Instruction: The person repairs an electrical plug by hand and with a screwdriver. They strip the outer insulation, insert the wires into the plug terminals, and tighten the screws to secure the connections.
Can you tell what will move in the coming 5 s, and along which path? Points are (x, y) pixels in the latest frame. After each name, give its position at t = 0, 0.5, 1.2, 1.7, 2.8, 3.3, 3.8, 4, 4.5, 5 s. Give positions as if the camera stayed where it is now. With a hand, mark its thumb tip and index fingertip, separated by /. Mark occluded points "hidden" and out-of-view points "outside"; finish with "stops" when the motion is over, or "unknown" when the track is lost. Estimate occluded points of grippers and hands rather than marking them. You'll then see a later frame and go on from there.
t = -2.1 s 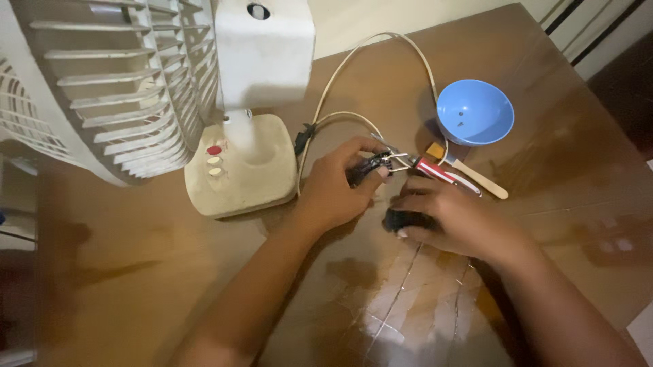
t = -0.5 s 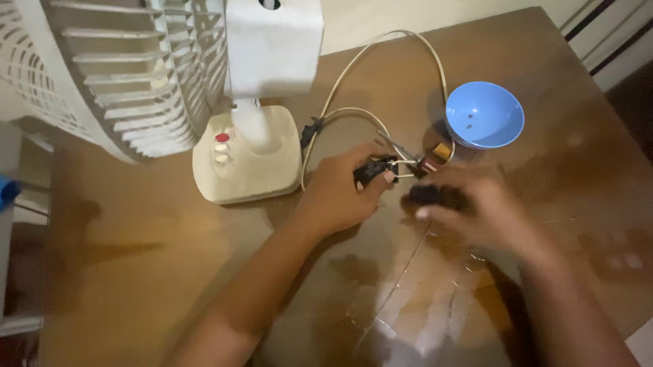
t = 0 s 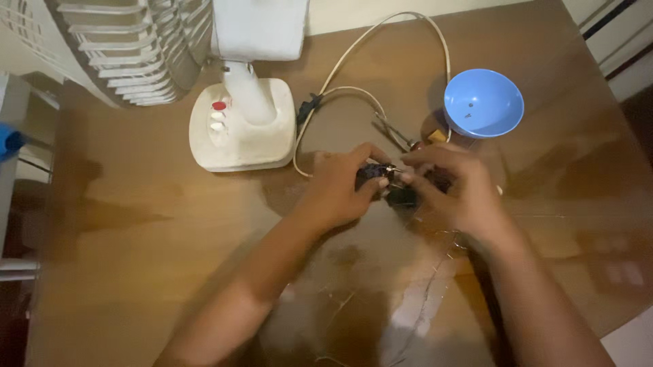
black two-pin plug on the fan cord: (375, 172) (379, 165) (379, 156) (381, 157) stops
black plug cover: (402, 198) (402, 198) (402, 198) (402, 198) (402, 198) (402, 198) (400, 197) (399, 197) (412, 136) (407, 145)
left hand: (385, 183)/(384, 160) (383, 179)/(389, 156) (364, 169)/(381, 146) (366, 169)/(367, 159) (361, 167)/(376, 161) (365, 164)/(379, 157) (365, 167)/(382, 155) (366, 171)/(384, 154) (371, 170)/(384, 154) (371, 168)/(381, 158)
right hand: (408, 182)/(407, 161) (406, 159)/(400, 150) (406, 156)/(393, 144) (400, 155)/(394, 146) (404, 165)/(396, 151) (406, 172)/(400, 170) (406, 207)/(399, 182) (408, 214)/(395, 187) (412, 151)/(418, 132) (406, 160)/(415, 138)

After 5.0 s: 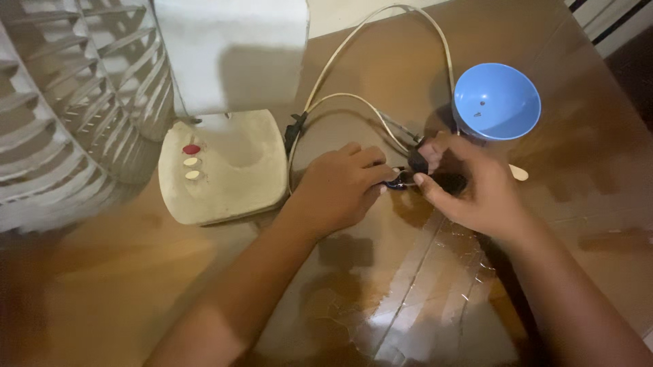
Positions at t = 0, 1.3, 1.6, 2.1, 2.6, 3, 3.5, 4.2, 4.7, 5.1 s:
black two-pin plug on the fan cord: (396, 180) (396, 182) (394, 182) (384, 180) (385, 181) (382, 182) (383, 182) (391, 182) (392, 176) (398, 181)
black plug cover: (418, 160) (412, 167) (408, 171) (399, 178) (394, 180) (391, 181) (389, 181) (396, 180) (395, 174) (405, 180)
left hand: (380, 192)/(391, 179) (383, 190)/(395, 173) (381, 193)/(391, 173) (383, 196)/(377, 168) (375, 194)/(374, 176) (371, 191)/(370, 176) (369, 191)/(372, 177) (383, 193)/(380, 170) (380, 186)/(377, 171) (385, 191)/(389, 174)
right hand: (420, 179)/(428, 152) (416, 185)/(420, 157) (414, 188)/(417, 160) (407, 195)/(400, 169) (404, 197)/(396, 171) (401, 197)/(393, 175) (403, 198)/(392, 177) (404, 200)/(390, 173) (400, 185)/(397, 165) (417, 192)/(416, 169)

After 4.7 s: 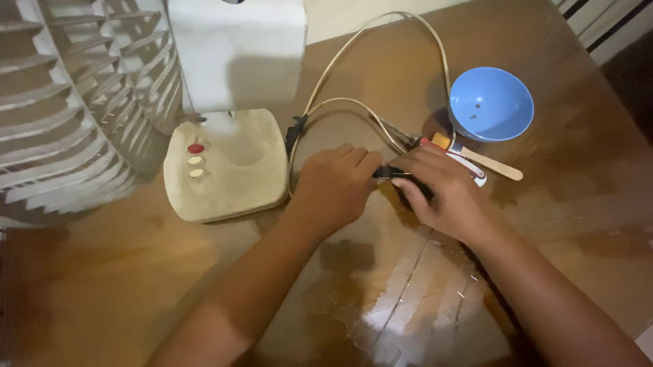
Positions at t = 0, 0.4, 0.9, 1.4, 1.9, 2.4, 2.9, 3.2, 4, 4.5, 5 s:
black two-pin plug on the fan cord: (388, 173) (394, 178) (405, 185) (413, 189) (405, 186) (406, 190) (413, 196) (410, 183) (397, 159) (395, 151) (390, 154)
black plug cover: (391, 171) (400, 176) (411, 185) (417, 189) (411, 187) (412, 191) (416, 196) (416, 182) hidden hidden hidden
small metal screw: (473, 117) (473, 117) (473, 117) (473, 117) (473, 117) (473, 117) (473, 117) (473, 117) (468, 105) (464, 98) (406, 157)
left hand: (377, 184)/(374, 169) (381, 187)/(385, 171) (391, 193)/(399, 172) (393, 198)/(411, 171) (395, 192)/(405, 165) (399, 199)/(415, 167) (391, 199)/(407, 176) (389, 196)/(405, 167) (394, 168)/(392, 157) (396, 162)/(387, 164) (395, 163)/(383, 160)
right hand: (396, 183)/(393, 163) (411, 188)/(410, 166) (418, 197)/(421, 172) (421, 206)/(425, 173) (412, 203)/(417, 167) (423, 205)/(418, 171) (428, 209)/(420, 179) (417, 193)/(418, 169) (491, 116)/(476, 106) (473, 106)/(472, 97) (412, 160)/(411, 150)

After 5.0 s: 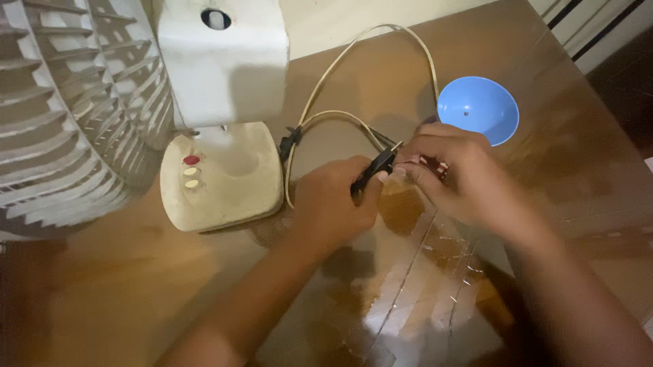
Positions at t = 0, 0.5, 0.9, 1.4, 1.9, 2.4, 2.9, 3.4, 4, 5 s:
black two-pin plug on the fan cord: (379, 165) (379, 167) (381, 165) (382, 164) (386, 170) (392, 175) (395, 179) (392, 176) (383, 166) (367, 156)
screwdriver with stars-and-stripes handle: (431, 165) (431, 165) (431, 165) (431, 165) (431, 165) (431, 165) (431, 165) (431, 165) (431, 165) (412, 152)
small metal nut: (465, 113) (465, 113) (465, 113) (465, 113) (465, 113) (438, 133) (410, 153) (404, 164) hidden hidden
left hand: (384, 174)/(373, 171) (384, 180)/(370, 177) (387, 176)/(374, 170) (386, 177)/(379, 169) (384, 182)/(381, 174) (389, 184)/(388, 173) (392, 190)/(391, 169) (392, 184)/(386, 167) (381, 177)/(379, 163) (367, 166)/(356, 148)
right hand: (399, 170)/(398, 161) (397, 173)/(402, 165) (399, 169)/(410, 160) (399, 165)/(407, 143) (490, 111)/(490, 95) (483, 107)/(478, 106) (429, 159)/(422, 152) (420, 172)/(407, 167) (415, 171)/(392, 165) (409, 145)/(410, 143)

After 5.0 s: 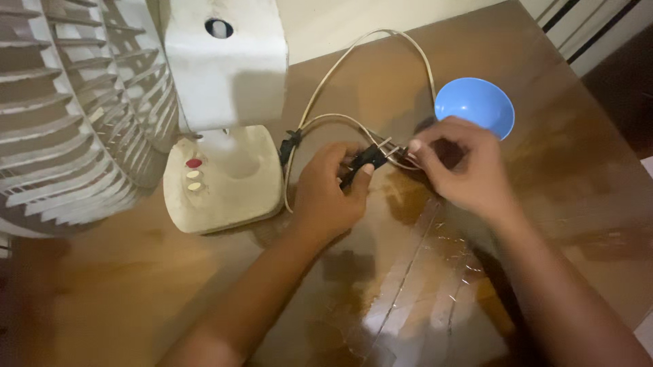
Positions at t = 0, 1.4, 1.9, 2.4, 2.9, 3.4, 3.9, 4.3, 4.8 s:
black two-pin plug on the fan cord: (369, 159) (334, 127) (333, 126) (338, 124) (349, 129) (350, 129) (344, 129) stops
screwdriver with stars-and-stripes handle: (413, 156) (424, 168) (423, 171) (462, 151) (484, 144) (477, 144) (478, 143) (473, 142) (471, 143)
left hand: (369, 169)/(359, 152) (338, 137)/(333, 125) (338, 136)/(328, 123) (341, 135)/(333, 121) (354, 140)/(347, 130) (354, 140)/(347, 131) (349, 140)/(339, 134) (349, 138)/(335, 129) (345, 139)/(336, 127)
right hand: (411, 149)/(412, 148) (439, 178)/(444, 149) (432, 181)/(442, 155) (450, 153)/(471, 136) (461, 143)/(482, 127) (454, 150)/(479, 135) (460, 149)/(480, 127) (455, 152)/(476, 132) (455, 158)/(479, 129)

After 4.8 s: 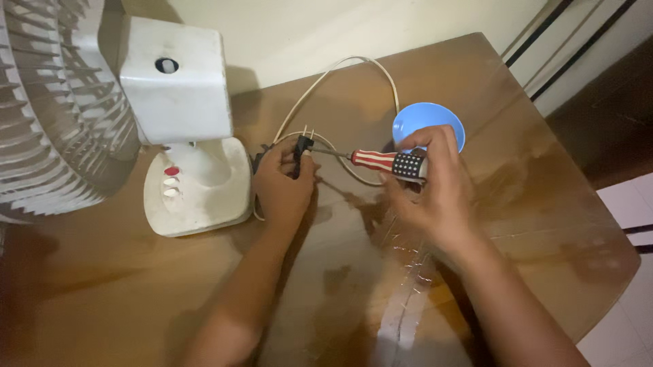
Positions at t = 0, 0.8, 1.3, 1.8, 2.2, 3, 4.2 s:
black two-pin plug on the fan cord: (303, 145) (294, 143) (267, 134) (275, 133) (278, 133) (279, 130) (285, 134)
screwdriver with stars-and-stripes handle: (373, 160) (362, 162) (336, 180) (322, 210) (331, 207) (319, 204) (321, 211)
left hand: (306, 154)/(300, 143) (298, 151)/(292, 140) (269, 144)/(259, 129) (273, 142)/(268, 125) (275, 140)/(270, 124) (272, 141)/(274, 120) (279, 142)/(279, 124)
right hand: (387, 172)/(405, 148) (377, 173)/(397, 148) (344, 198)/(370, 182) (309, 231)/(330, 211) (325, 219)/(338, 213) (314, 217)/(315, 220) (321, 200)/(311, 215)

